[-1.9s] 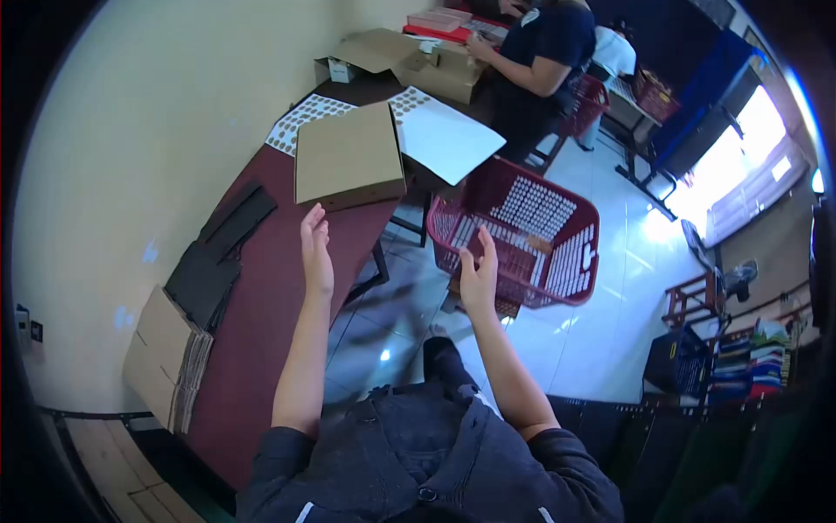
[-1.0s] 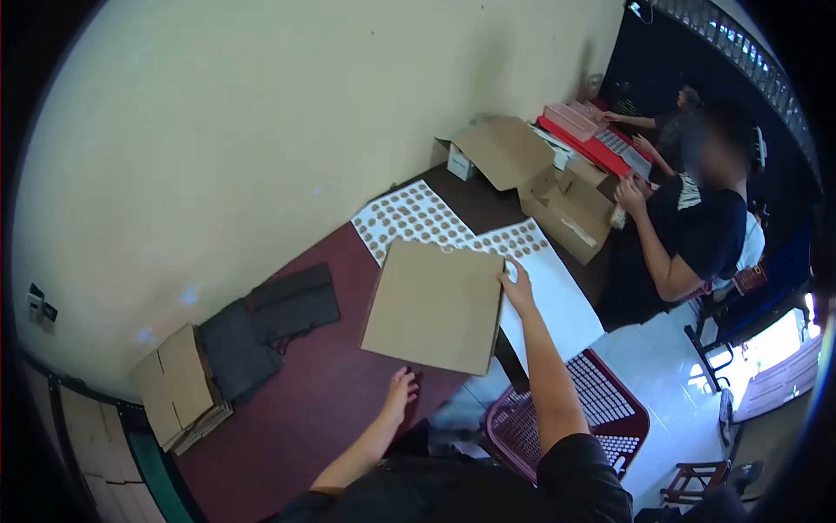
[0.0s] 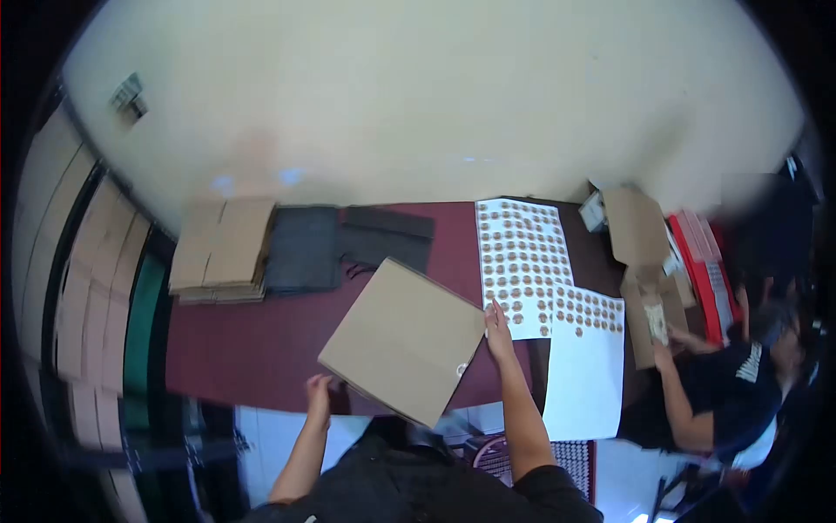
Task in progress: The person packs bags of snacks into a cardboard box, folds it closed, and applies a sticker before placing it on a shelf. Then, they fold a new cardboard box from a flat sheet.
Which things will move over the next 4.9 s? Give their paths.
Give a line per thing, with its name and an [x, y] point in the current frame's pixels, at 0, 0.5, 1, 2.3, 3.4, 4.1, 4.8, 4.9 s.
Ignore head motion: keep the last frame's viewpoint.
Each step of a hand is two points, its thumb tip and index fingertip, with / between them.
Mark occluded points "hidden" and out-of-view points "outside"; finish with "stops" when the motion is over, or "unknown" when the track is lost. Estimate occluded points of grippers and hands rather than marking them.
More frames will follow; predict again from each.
wide brown cardboard box with round sticker: [404, 340] [360, 379] [238, 442] hidden hidden hidden hidden hidden
left hand: [330, 377]/[322, 372] [338, 432]/[322, 416] [247, 520]/[230, 502] unknown
right hand: [487, 313]/[493, 305] [441, 401]/[445, 387] [316, 428]/[316, 413] [109, 489]/[102, 486] unknown

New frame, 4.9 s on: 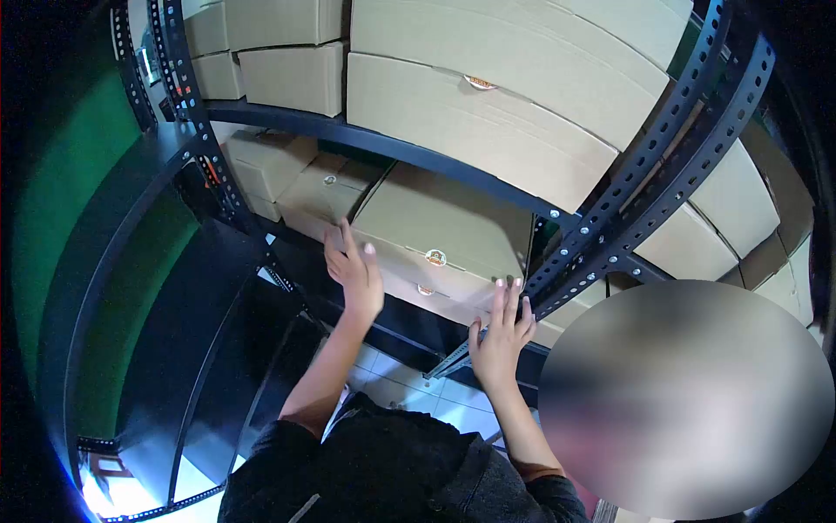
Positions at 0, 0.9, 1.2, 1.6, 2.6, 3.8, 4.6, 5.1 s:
foldable brown cardboard carton: [646, 461] [646, 461] [646, 461] [646, 461] [646, 461] [622, 476] outside outside
left hand: [372, 247]/[343, 221] [374, 316]/[362, 279] [382, 363]/[381, 328] [425, 468]/[445, 441] outside/[548, 507] [626, 451]/[635, 432] [618, 516]/[633, 508] outside
right hand: [482, 322]/[502, 284] [458, 385]/[499, 366] [407, 424]/[445, 417] outside outside outside outside unknown

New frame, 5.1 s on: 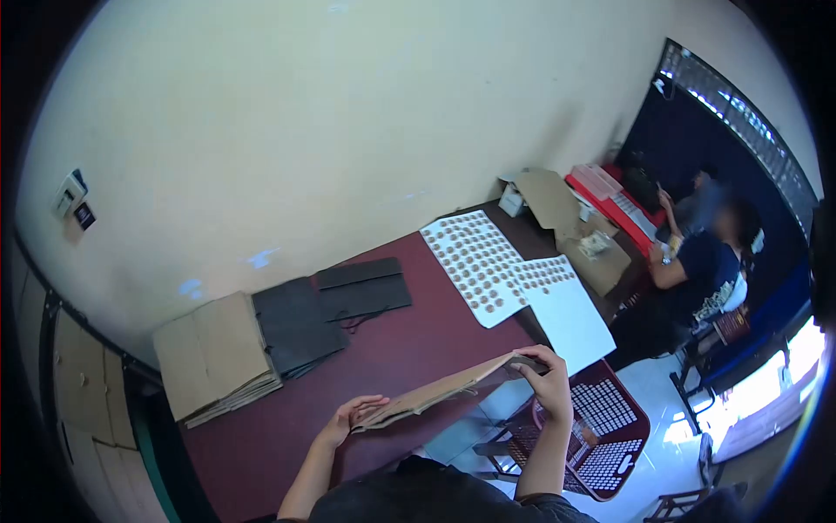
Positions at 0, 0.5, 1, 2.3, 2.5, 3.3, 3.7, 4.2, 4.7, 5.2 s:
foldable brown cardboard carton: [441, 391] [490, 381] [451, 344] [416, 331] [389, 337] [402, 333] [399, 336] [394, 337] [387, 328] [401, 339]
left hand: [344, 410]/[382, 399] [434, 399]/[438, 386] [419, 372]/[422, 375] [423, 361]/[410, 354] [421, 366]/[408, 356] [403, 364]/[402, 358] [395, 353]/[400, 343] [384, 353]/[387, 343] [400, 350]/[398, 340] [412, 361]/[408, 356]
right hand: [519, 371]/[518, 353] [555, 353]/[557, 340] [458, 398]/[473, 350] [431, 358]/[430, 327] [425, 368]/[417, 344] [462, 341]/[453, 330] [418, 398]/[420, 346] [420, 400]/[411, 346] [421, 365]/[416, 336] [447, 336]/[450, 316]

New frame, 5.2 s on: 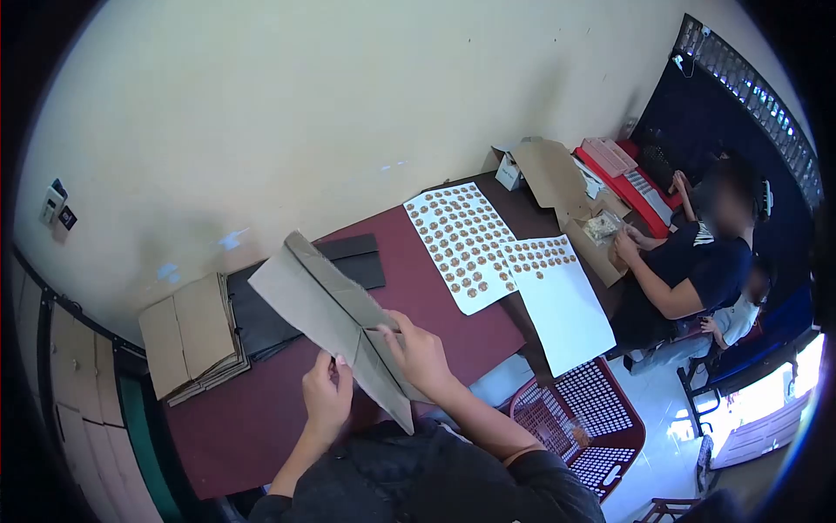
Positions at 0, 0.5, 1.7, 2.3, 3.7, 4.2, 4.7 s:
foldable brown cardboard carton: [347, 329] [336, 314] [354, 361] [387, 361] [387, 372] [386, 368] [393, 365]
left hand: [342, 359]/[340, 352] [336, 350]/[334, 338] [266, 341]/[258, 333] [337, 359]/[295, 331] [340, 363]/[335, 335] [329, 365]/[323, 336] [369, 390]/[378, 374]
right hand: [385, 333]/[392, 310] [377, 346]/[377, 330] [426, 352]/[440, 357] [436, 376]/[452, 393] [397, 321]/[398, 317] [386, 316]/[382, 298] [387, 295]/[394, 281]

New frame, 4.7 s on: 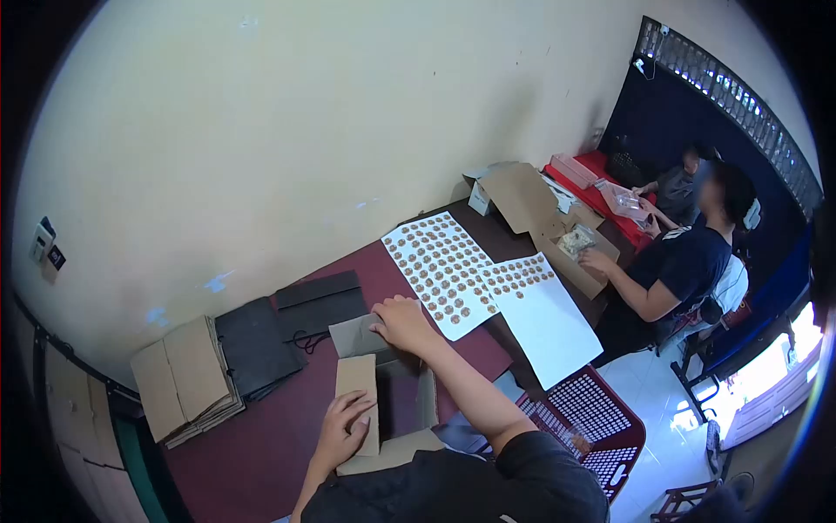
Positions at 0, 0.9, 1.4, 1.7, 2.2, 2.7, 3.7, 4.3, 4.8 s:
foldable brown cardboard carton: [385, 395] [384, 395] [385, 396] [386, 393] [386, 396] [394, 385] [375, 375] [380, 370] [357, 391]
left hand: [365, 420]/[372, 405] [358, 416]/[367, 403] [367, 422]/[368, 404] [380, 427]/[375, 395] [384, 422]/[377, 389] [338, 409]/[363, 394] [343, 406]/[320, 371] [333, 359]/[334, 328] [367, 384]/[361, 346]
right hand: [373, 330]/[379, 315] [373, 329]/[378, 315] [374, 329]/[379, 316] [373, 329]/[377, 308] [405, 334]/[408, 305] [447, 342]/[447, 327] [401, 372]/[422, 326] [428, 363]/[436, 356] [403, 401]/[407, 375]

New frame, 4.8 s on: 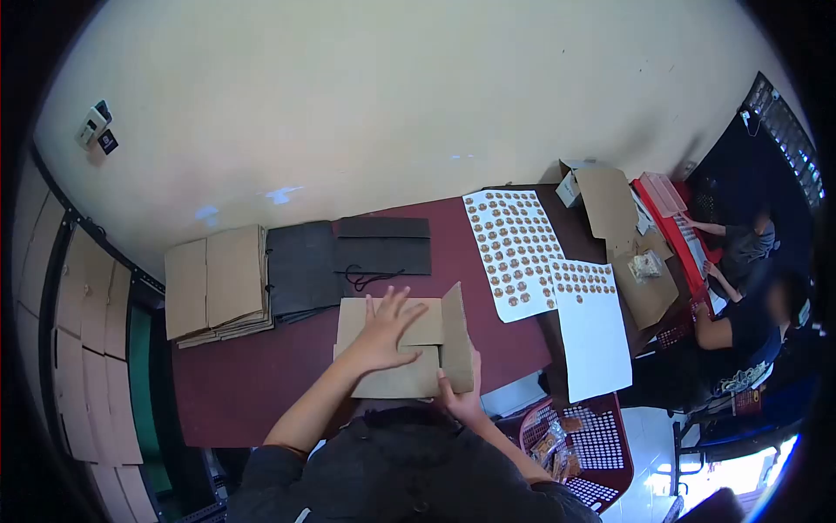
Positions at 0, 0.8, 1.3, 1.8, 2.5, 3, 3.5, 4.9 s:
left hand: [416, 343]/[423, 303] [392, 306]/[409, 291] [401, 311]/[415, 294] [397, 321]/[412, 297] [395, 325]/[412, 297] [405, 329]/[421, 302] [394, 347]/[394, 313] [332, 354]/[317, 329]
right hand: [445, 372]/[458, 346] [444, 381]/[420, 350] [426, 388]/[406, 360] [421, 384]/[410, 356] [406, 350]/[405, 330] [406, 346]/[411, 337] [423, 335]/[435, 314] [456, 353]/[475, 317]

